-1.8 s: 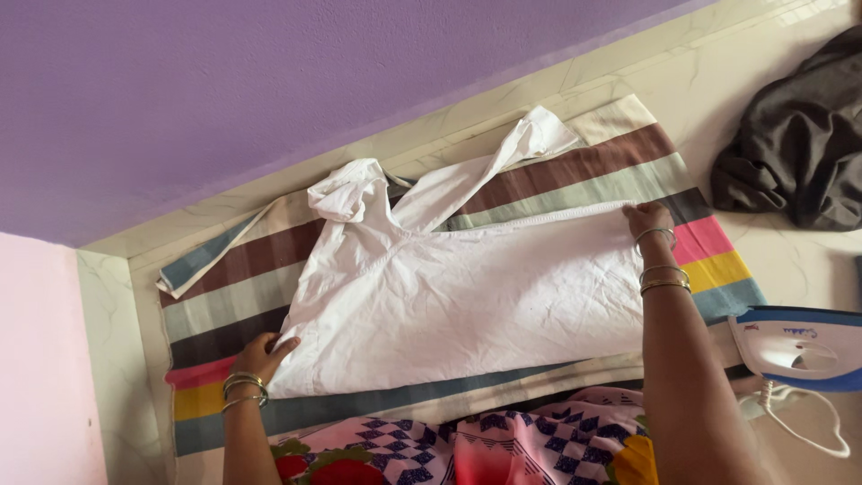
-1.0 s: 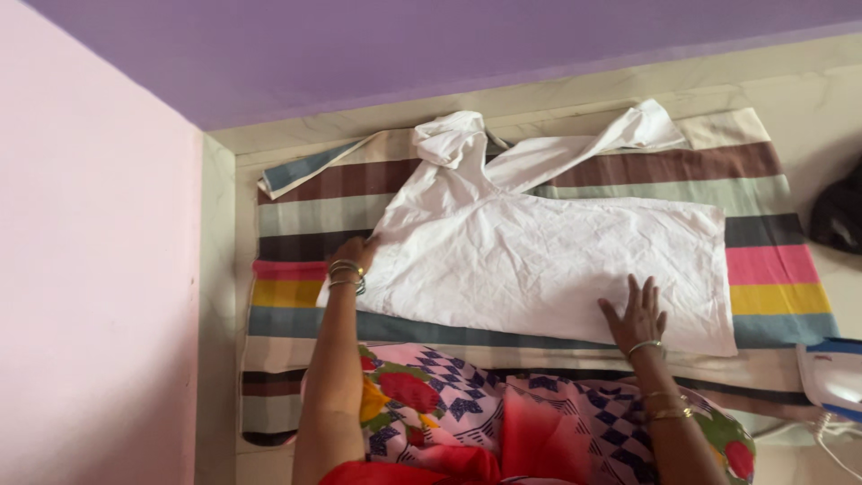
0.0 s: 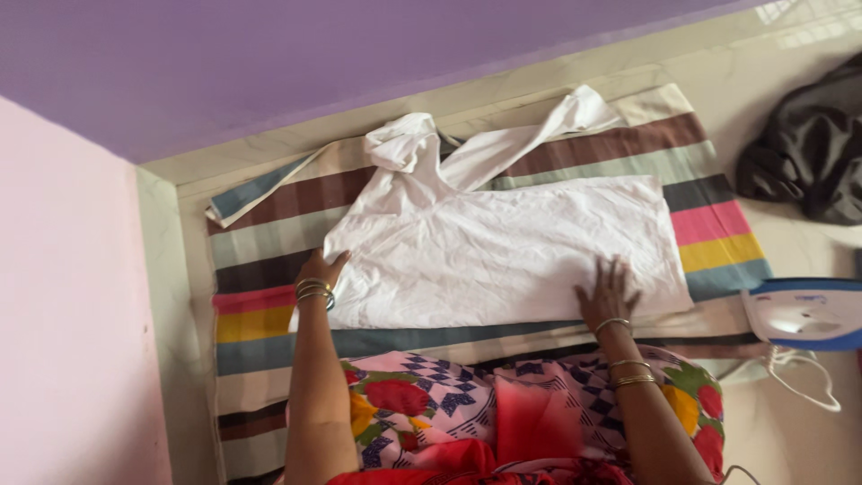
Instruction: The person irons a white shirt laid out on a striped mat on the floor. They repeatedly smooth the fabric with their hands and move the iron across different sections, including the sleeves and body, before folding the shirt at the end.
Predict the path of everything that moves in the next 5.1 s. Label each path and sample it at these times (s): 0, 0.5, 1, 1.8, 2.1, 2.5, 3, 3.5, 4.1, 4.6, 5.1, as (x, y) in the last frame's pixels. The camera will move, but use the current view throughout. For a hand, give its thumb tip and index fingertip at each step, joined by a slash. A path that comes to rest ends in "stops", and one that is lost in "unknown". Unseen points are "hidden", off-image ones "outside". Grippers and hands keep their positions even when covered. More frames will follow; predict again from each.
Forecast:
white shirt: (485, 252) (480, 244) (464, 246) (485, 242) stops
blue and white electric iron: (805, 314) (805, 314) (805, 314) (732, 248) (568, 265) (571, 220) (597, 219) (629, 221) (665, 234) (664, 261) (659, 256)
left hand: (348, 253)/(322, 254) (344, 278)/(319, 285) (327, 272)/(295, 281) (511, 329)/(508, 294) (511, 330)/(510, 295) (510, 329)/(508, 296) (509, 330)/(507, 296) (508, 330)/(507, 297) (514, 329)/(514, 296) (476, 320)/(466, 292) (397, 321)/(386, 304)
right hand: (573, 284)/(598, 253) (544, 252)/(563, 226) (690, 237)/(722, 218) (732, 248)/(745, 250) (560, 247)/(580, 250) (562, 202)/(585, 206) (589, 201)/(613, 206) (628, 198)/(654, 205) (671, 230)/(681, 204) (689, 257)/(661, 247) (683, 253)/(670, 237)

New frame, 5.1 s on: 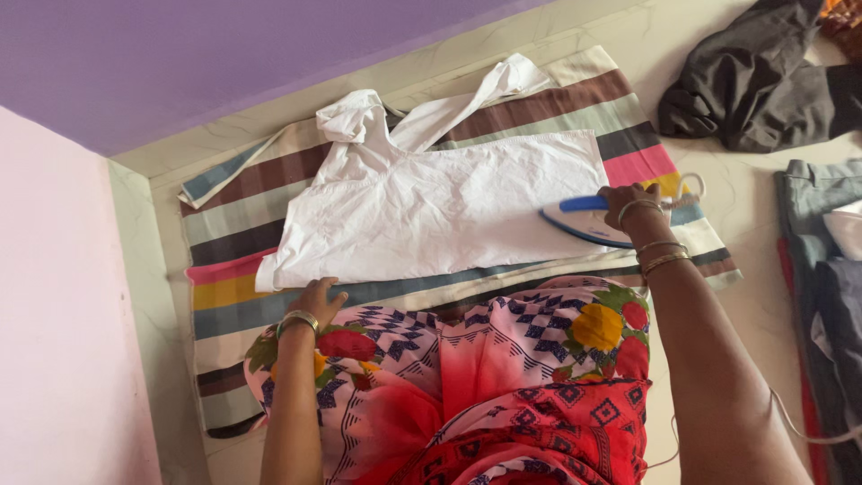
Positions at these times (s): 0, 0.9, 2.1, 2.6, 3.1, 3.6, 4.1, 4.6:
blue and white electric iron: (595, 220) (581, 227) (569, 236) (569, 236) (556, 231) (523, 216) (498, 218) (489, 242)
right hand: (614, 215)/(603, 200) (572, 223)/(599, 208) (649, 348)/(661, 339) (623, 248)/(622, 235) (562, 229)/(563, 210) (520, 212)/(521, 192) (496, 213)/(498, 196) (492, 242)/(483, 228)

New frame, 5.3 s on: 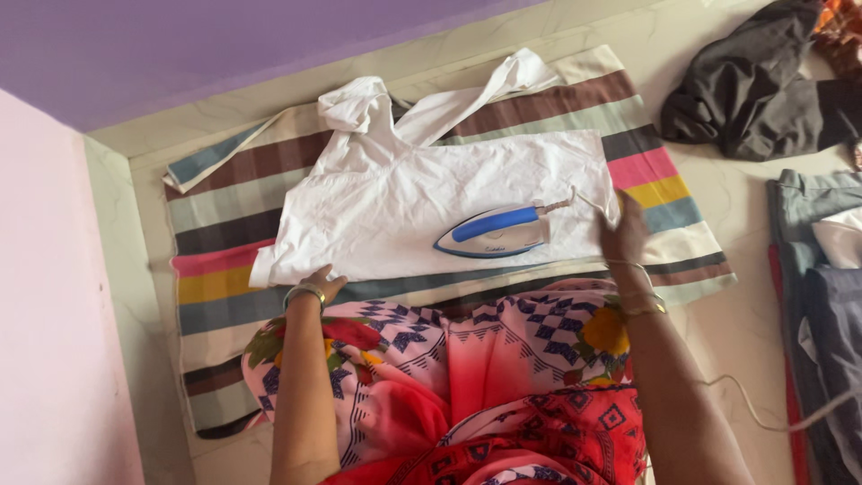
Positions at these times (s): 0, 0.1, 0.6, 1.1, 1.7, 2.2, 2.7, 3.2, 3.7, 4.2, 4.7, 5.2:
blue and white electric iron: (496, 232) (496, 232) (496, 232) (496, 232) (496, 234) (505, 245) (435, 267) (371, 280) (352, 279) (335, 270) (339, 254) (364, 236)
left hand: (345, 278)/(328, 264) (344, 279)/(328, 265) (348, 276)/(330, 261) (353, 271)/(332, 252) (345, 278)/(330, 260) (332, 272)/(318, 256) (298, 262)/(287, 261) (270, 267)/(237, 256) (266, 269)/(235, 261) (252, 269)/(232, 268) (244, 277)/(230, 273) (245, 276)/(233, 273)
right hand: (598, 208)/(620, 188) (624, 250)/(656, 229) (637, 276)/(650, 264) (665, 298)/(665, 291) (519, 228)/(508, 218) (536, 235)/(520, 227) (437, 267)/(444, 248) (368, 280)/(380, 258) (347, 279)/(363, 260) (325, 271)/(343, 247) (330, 257)/(348, 235) (356, 234)/(373, 217)

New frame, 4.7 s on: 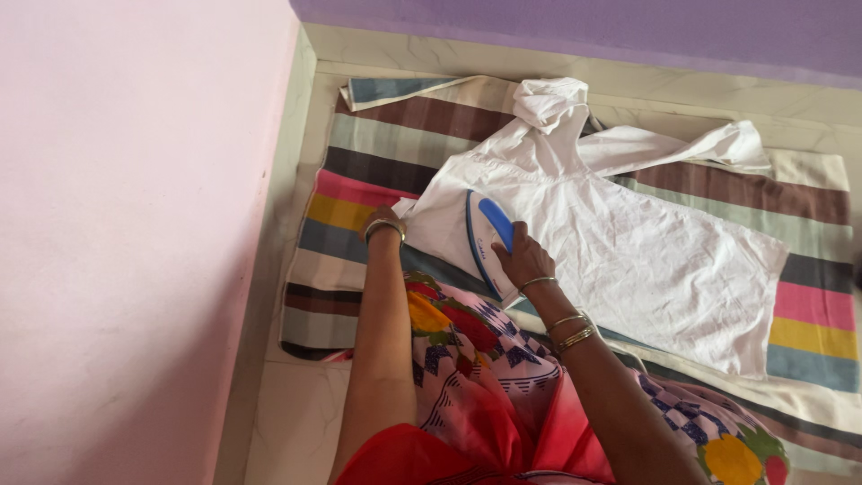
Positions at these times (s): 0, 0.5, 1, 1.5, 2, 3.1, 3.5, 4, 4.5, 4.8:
blue and white electric iron: (496, 244) (526, 237) (569, 235) (599, 249) (641, 260) (697, 300) (735, 293) (748, 318) (783, 317) (794, 326)
left hand: (399, 224)/(386, 214) (399, 223)/(388, 215) (398, 228)/(388, 220) (398, 228)/(388, 221) (398, 231)/(389, 224) (470, 216)/(464, 192) (482, 265)/(510, 238) (482, 264)/(508, 238) (477, 276)/(490, 224) (491, 265)/(465, 224)
right hand: (494, 243)/(517, 231) (524, 234)/(547, 225) (567, 236)/(592, 227) (605, 247)/(631, 243) (648, 259)/(675, 261) (703, 294)/(734, 303) (752, 289)/(784, 298) (764, 315)/(800, 325) (803, 313)/(840, 321) (816, 327)/(848, 335)

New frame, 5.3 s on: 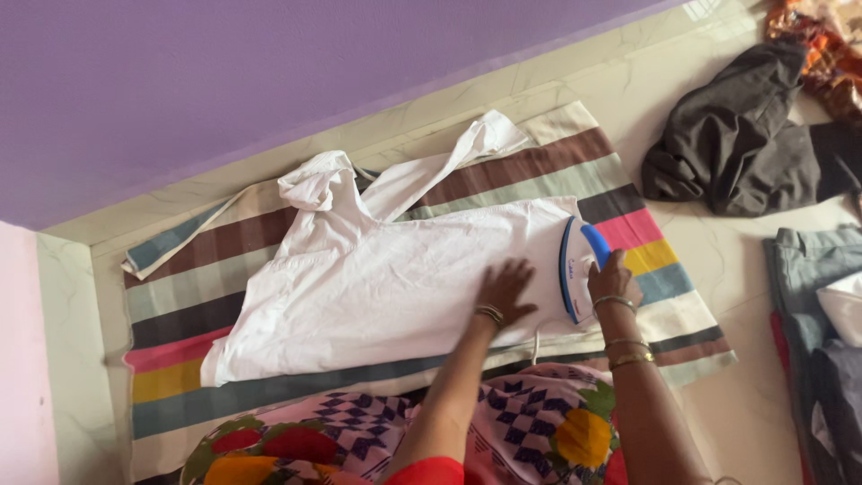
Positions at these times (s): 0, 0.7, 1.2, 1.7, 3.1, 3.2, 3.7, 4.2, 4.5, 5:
white shirt: (397, 283) (397, 283) (397, 283) (397, 283) (397, 283) (397, 283) (403, 286) (370, 297) (391, 320) (393, 336)
blue and white electric iron: (587, 267) (573, 280) (530, 266) (538, 269) (653, 279) (653, 282) (657, 290) stops
left hand: (535, 309)/(528, 269) (425, 361)/(406, 329) (434, 377)/(429, 343) (433, 373)/(428, 340) (432, 371)/(427, 341) (433, 372)/(428, 341) (433, 373)/(429, 341) (431, 363)/(421, 328) (466, 390)/(494, 363) (381, 297)/(382, 292)
right hand: (591, 262)/(614, 258) (563, 272)/(589, 262) (522, 260)/(547, 259) (536, 264)/(560, 259) (653, 277)/(680, 270) (654, 275)/(690, 260) (531, 234)/(537, 203) (525, 303)/(524, 291) (544, 447)/(528, 431) outside

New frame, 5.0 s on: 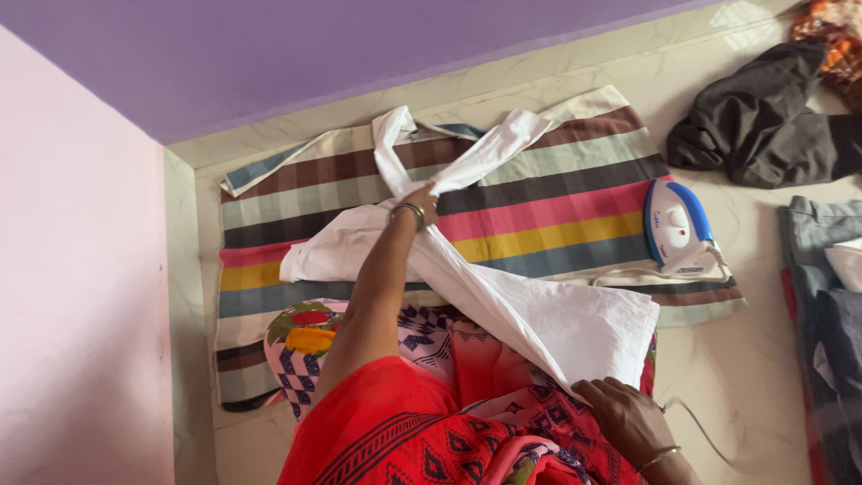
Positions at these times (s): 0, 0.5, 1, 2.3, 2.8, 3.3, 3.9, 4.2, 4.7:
white shirt: (434, 249) (451, 211) (400, 190) (456, 210) (454, 211) (441, 218) stops
left hand: (424, 221)/(424, 219) (293, 163)/(283, 139) (198, 184)/(164, 153) (379, 317)/(396, 284) (348, 233)/(345, 230) (340, 203)/(338, 202) (346, 233)/(338, 242) (337, 255)/(333, 270) (365, 248)/(369, 260)
right hand: (596, 401)/(577, 385) (652, 236)/(666, 233) (706, 125)/(713, 120) (618, 238)/(604, 223) (553, 256)/(553, 236) (499, 296)/(500, 267) (495, 296)/(499, 273) stops

